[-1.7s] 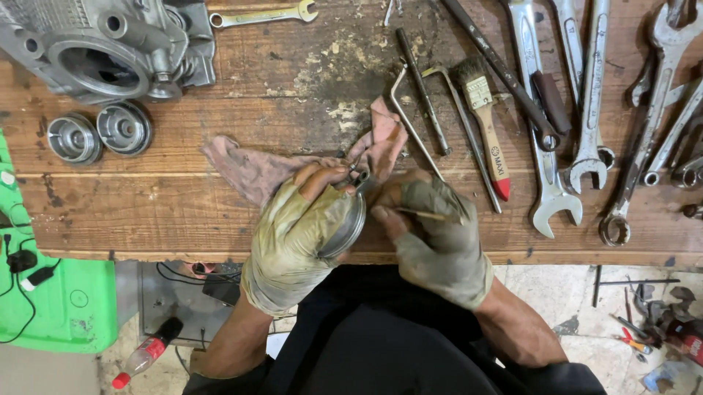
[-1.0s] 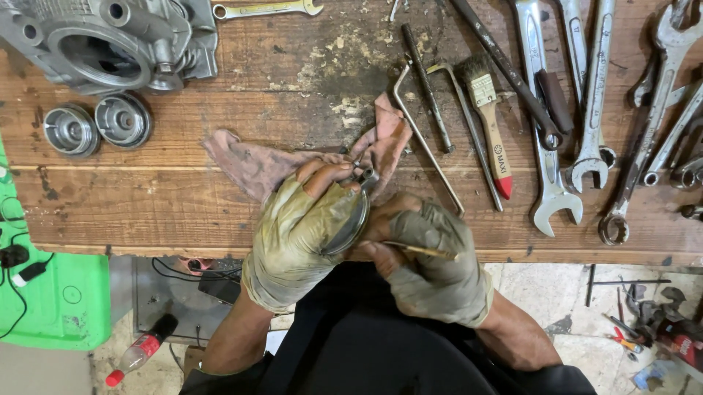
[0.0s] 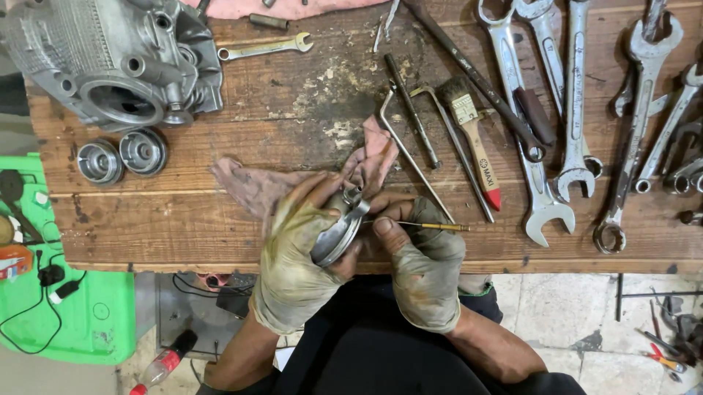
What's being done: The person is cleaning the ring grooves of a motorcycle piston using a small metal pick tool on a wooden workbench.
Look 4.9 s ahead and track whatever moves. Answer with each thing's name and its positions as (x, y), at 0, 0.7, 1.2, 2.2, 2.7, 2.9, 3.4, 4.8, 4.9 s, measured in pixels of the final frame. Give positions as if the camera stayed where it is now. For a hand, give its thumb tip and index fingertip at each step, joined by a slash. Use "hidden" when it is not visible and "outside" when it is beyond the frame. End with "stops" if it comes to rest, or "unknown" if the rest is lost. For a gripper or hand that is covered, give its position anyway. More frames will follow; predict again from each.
thin brass-handled metal pick: (426, 225) (417, 243) (407, 289) (421, 260) (420, 255) (416, 251) (418, 257) (417, 249) (414, 255)
left hand: (355, 239)/(339, 224) (333, 211)/(334, 185) (343, 213)/(348, 202) (350, 213)/(348, 202) (345, 213)/(348, 200) (348, 210)/(346, 199) (347, 217)/(348, 204) (352, 211)/(354, 198) (350, 212)/(357, 198)
right hand: (379, 218)/(379, 224) (372, 233)/(372, 238) (370, 255)/(372, 249) (380, 225)/(379, 231) (377, 227)/(376, 236) (376, 221)/(374, 227) (379, 216)/(379, 225) (381, 228)/(379, 228) (380, 233)/(381, 228)

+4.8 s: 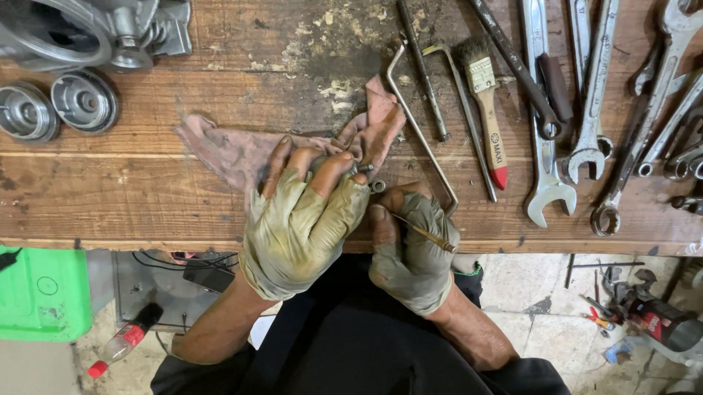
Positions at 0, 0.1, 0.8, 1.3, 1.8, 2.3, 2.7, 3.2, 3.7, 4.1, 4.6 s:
thin brass-handled metal pick: (423, 233) (420, 239) (416, 246) (404, 265) (429, 234) (404, 262) (426, 226) (428, 235) (421, 231) (438, 222) (411, 269)
left hand: (354, 189)/(360, 175) (352, 189)/(362, 175) (348, 190)/(358, 177) (351, 192)/(361, 173) (352, 190)/(352, 178) (339, 188)/(347, 176) (347, 187)/(349, 176) (342, 192)/(344, 177) (347, 190)/(352, 177) (345, 187)/(352, 175) (351, 192)/(358, 175)
right hand: (384, 208)/(381, 207) (382, 214)/(385, 208) (370, 231)/(372, 223) (360, 239)/(364, 238) (384, 207)/(381, 211) (356, 239)/(342, 242) (378, 201)/(378, 207) (384, 210)/(384, 220) (378, 195)/(381, 203) (400, 202)/(405, 207) (399, 208)/(387, 212)

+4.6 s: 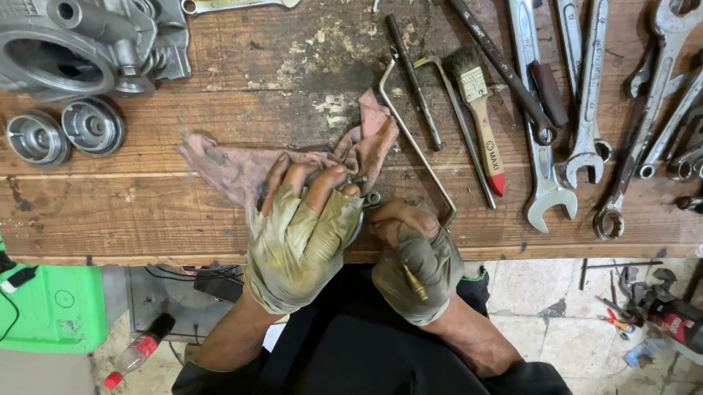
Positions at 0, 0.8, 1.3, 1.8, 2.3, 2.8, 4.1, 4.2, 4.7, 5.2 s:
round grooved metal engine part (piston): (341, 214) (341, 218) (343, 219) (345, 218) (365, 231) (342, 190) (338, 169) (338, 170) (333, 174) (330, 178)
thin brass-handled metal pick: (411, 278) (432, 246) (427, 261) (427, 258) (467, 264) (468, 241) (413, 228) (421, 217) (415, 208) (415, 211)
left hand: (346, 204)/(352, 188) (350, 205)/(353, 191) (351, 202)/(353, 189) (349, 197)/(351, 189) (385, 243)/(370, 210) (342, 184)/(350, 151) (331, 176)/(339, 126) (334, 172)/(337, 125) (338, 181)/(327, 130) (334, 181)/(326, 134)
right hand: (397, 217)/(386, 221) (378, 214)/(384, 235) (382, 232)/(375, 234) (380, 232)/(375, 245) (423, 235)/(419, 243) (419, 220)/(428, 221) (369, 185)/(367, 211) (376, 180)/(376, 195) (380, 169)/(376, 178) (376, 170)/(369, 179)

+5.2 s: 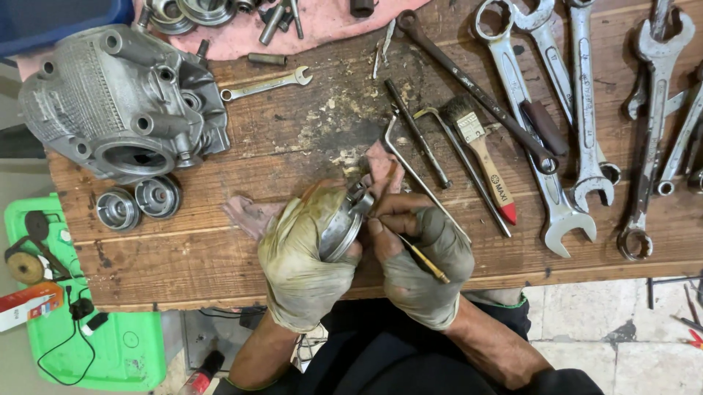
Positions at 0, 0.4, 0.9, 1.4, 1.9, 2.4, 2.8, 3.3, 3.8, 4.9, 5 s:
round grooved metal engine part (piston): (342, 226) (342, 226) (346, 227) (345, 227) (342, 227) (343, 247) (340, 245) (338, 247) stops
thin brass-handled metal pick: (417, 252) (419, 245) (423, 261) (414, 271) (406, 282) (440, 235) (419, 272) (431, 250) (421, 253) (418, 269) (415, 272)
left hand: (347, 228)/(335, 190) (355, 231)/(336, 192) (346, 233)/(343, 194) (329, 239)/(341, 194) (333, 239)/(342, 194) (358, 256)/(351, 212) (340, 244)/(344, 207) (357, 238)/(339, 212) (354, 237)/(343, 214) (365, 248)/(345, 215) (362, 246)/(345, 215)
right hand: (379, 219)/(374, 227) (380, 216)/(384, 225) (369, 239)/(375, 249) (361, 253)/(365, 261) (358, 248)/(362, 256) (398, 222)/(398, 223) (376, 253)/(381, 263) (389, 234)/(387, 245) (379, 239)/(374, 254) (371, 255)/(368, 262) (371, 257)/(368, 266)

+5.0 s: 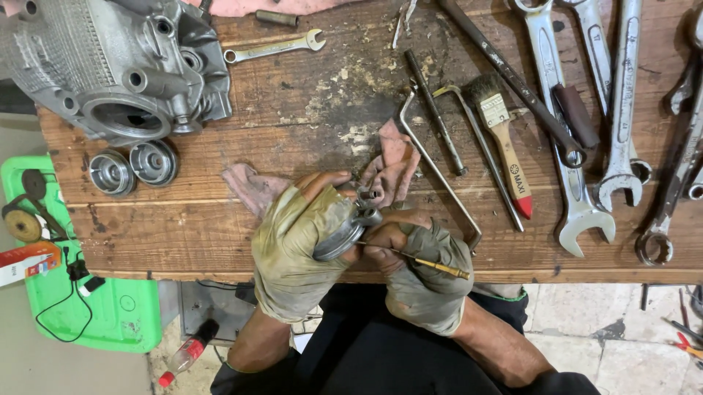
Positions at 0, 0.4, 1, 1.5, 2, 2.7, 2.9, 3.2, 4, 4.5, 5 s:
thin brass-handled metal pick: (422, 260) (432, 250) (434, 236) (452, 228) (447, 215) (442, 220) (444, 223) (446, 237) (440, 212) (439, 227) (436, 230)
left hand: (367, 229)/(352, 195) (367, 236)/(353, 195) (355, 226)/(351, 196) (360, 217)/(339, 182) (370, 229)/(348, 187) (367, 246)/(356, 197) (371, 243)/(358, 197) (371, 247)/(358, 202) (362, 257)/(356, 202) (364, 248)/(361, 206) (362, 266)/(360, 208)
right hand: (376, 241)/(372, 250) (379, 235)/(379, 249) (392, 213)/(392, 224) (402, 220)/(418, 222) (391, 209)/(407, 217) (378, 211)/(396, 228) (388, 216)/(406, 224) (389, 227)/(395, 238) (384, 225)/(456, 196) (398, 234)/(445, 228) (402, 232)/(442, 235)

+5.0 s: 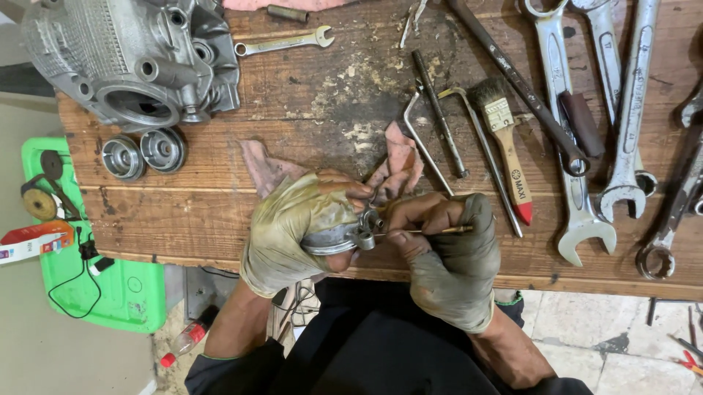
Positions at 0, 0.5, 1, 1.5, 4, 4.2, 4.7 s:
thin brass-handled metal pick: (431, 230) (427, 231) (432, 238) (431, 247) (375, 268) (427, 251) (436, 245)
left hand: (354, 261)/(358, 204) (354, 260)/(360, 205) (354, 264)/(361, 209) (356, 265)/(363, 211) (352, 229)/(352, 195) (350, 242)/(346, 191) (360, 237)/(351, 194)
right hand: (397, 230)/(437, 236) (392, 234)/(430, 235) (396, 241)/(428, 248) (403, 243)/(427, 257) (359, 255)/(357, 252) (397, 231)/(442, 263) (401, 223)/(447, 247)

